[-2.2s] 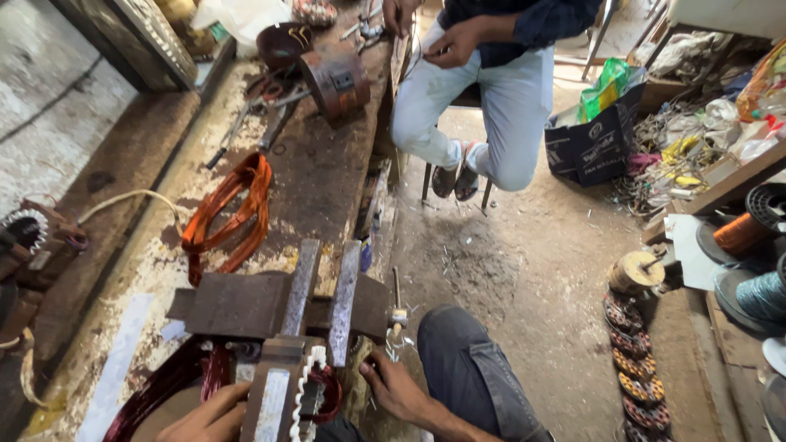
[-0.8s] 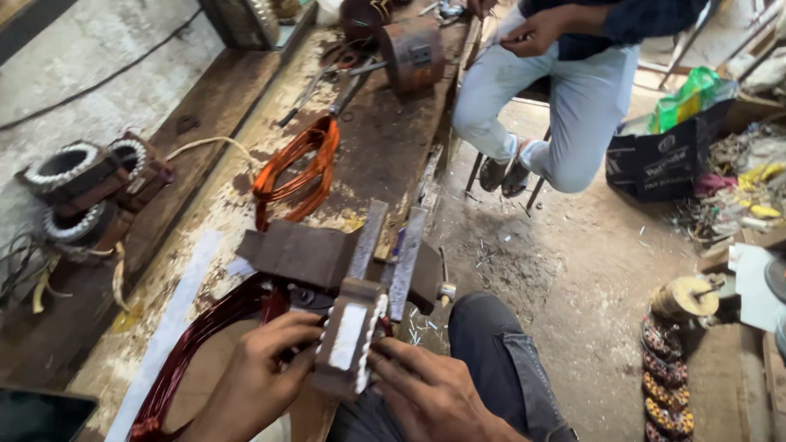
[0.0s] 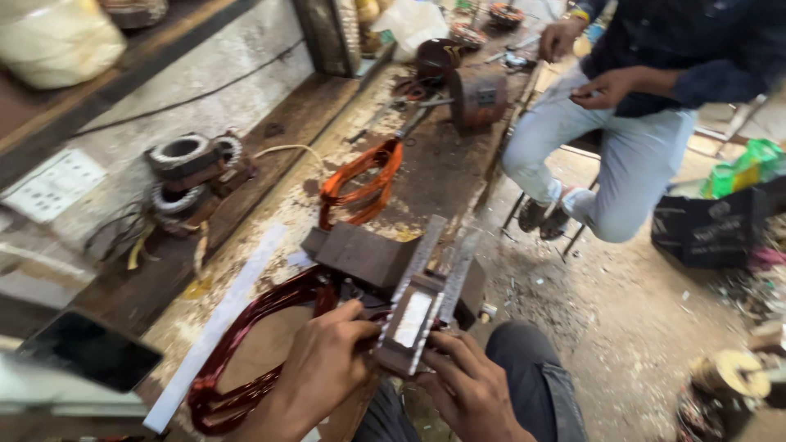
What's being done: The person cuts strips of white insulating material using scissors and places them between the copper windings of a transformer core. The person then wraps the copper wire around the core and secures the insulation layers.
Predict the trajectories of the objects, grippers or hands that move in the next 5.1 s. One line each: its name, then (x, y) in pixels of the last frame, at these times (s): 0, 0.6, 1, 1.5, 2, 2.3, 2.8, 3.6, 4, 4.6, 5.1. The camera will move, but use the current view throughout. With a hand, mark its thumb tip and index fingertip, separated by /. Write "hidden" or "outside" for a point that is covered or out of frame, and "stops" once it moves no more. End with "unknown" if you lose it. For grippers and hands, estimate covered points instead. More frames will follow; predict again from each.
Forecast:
small dark red wire coil: (426, 333) (424, 332) (432, 333) (433, 335) (435, 337) (435, 338) (434, 341) (379, 331) stops
left hand: (358, 346)/(376, 329) (343, 345)/(361, 338) (361, 345)/(379, 335) (367, 347)/(389, 335) (357, 338)/(380, 332) (369, 341)/(382, 330) (350, 353)/(370, 333) outside outside/(304, 430) outside outside
right hand: (422, 380)/(425, 354) (410, 390)/(409, 360) (418, 378)/(420, 354) (425, 379)/(431, 363) (422, 382)/(423, 357) (418, 378)/(425, 354) (424, 375)/(428, 354) outside outside outside outside

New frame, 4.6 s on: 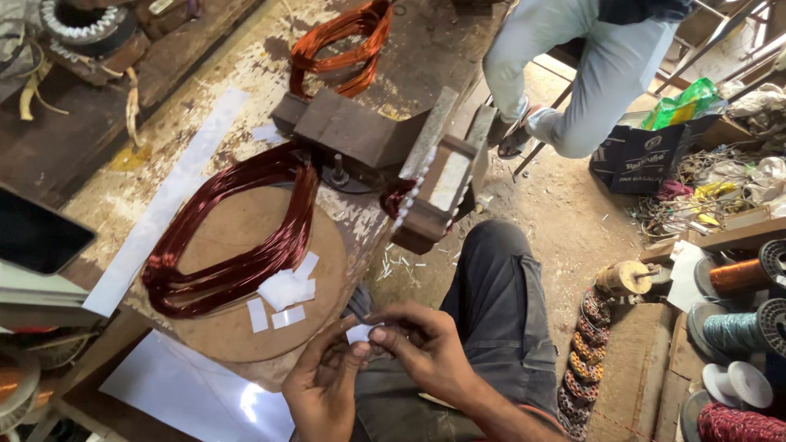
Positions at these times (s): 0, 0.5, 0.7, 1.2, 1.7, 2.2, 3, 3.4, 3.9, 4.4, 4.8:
small white insulation piece: (360, 334) (396, 336) (407, 336) (423, 329) (446, 247) hidden hidden hidden hidden hidden hidden
small dark red wire coil: (397, 199) (397, 199) (397, 199) (397, 199) (402, 188) (455, 220) (452, 218) (446, 226) stops
left hand: (361, 347)/(346, 318) (392, 337)/(385, 329) (393, 340)/(393, 325) (406, 323)/(408, 314) (397, 199)/(385, 177) (385, 217)/(392, 200) (388, 205)/(382, 183) (384, 217)/(388, 202) (398, 216)/(414, 198) (400, 202)/(413, 190) (402, 195)/(426, 185)
right hand: (378, 336)/(371, 319) (407, 341)/(404, 330) (416, 342)/(410, 322) (435, 328)/(431, 316) (464, 258)/(458, 238) (444, 271)/(445, 238) (442, 262)/(442, 241) (484, 224)/(489, 211) (456, 226)/(453, 208) (456, 218)/(457, 198) (452, 219)/(458, 196)

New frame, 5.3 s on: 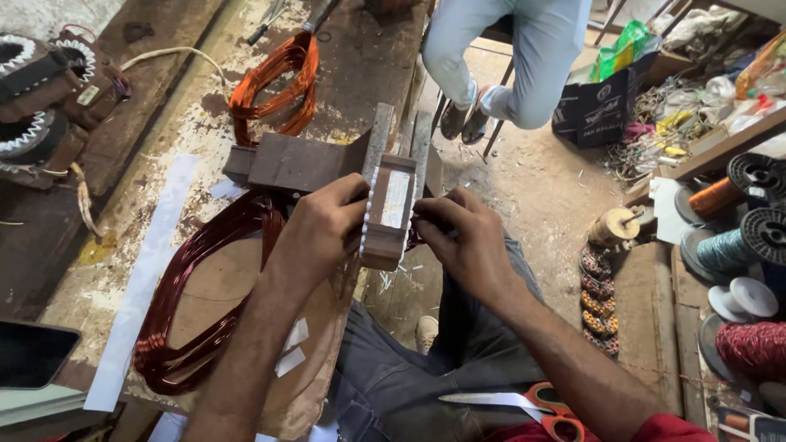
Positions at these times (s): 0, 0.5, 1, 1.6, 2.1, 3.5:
small white insulation piece: (290, 361) (290, 361) (290, 361) (290, 361) (290, 361) (375, 337)
small dark red wire coil: (413, 231) (411, 231) (405, 239) (404, 242) (402, 244) (363, 217)
left hand: (371, 223)/(380, 205) (356, 219)/(361, 200) (358, 222)/(356, 205) (354, 212)/(354, 199) (355, 211)/(351, 199) (365, 353)/(344, 331)
right hand: (419, 224)/(419, 203) (417, 217)/(414, 202) (414, 223)/(412, 208) (413, 213)/(411, 206) (415, 226)/(416, 224) (386, 336)/(379, 323)

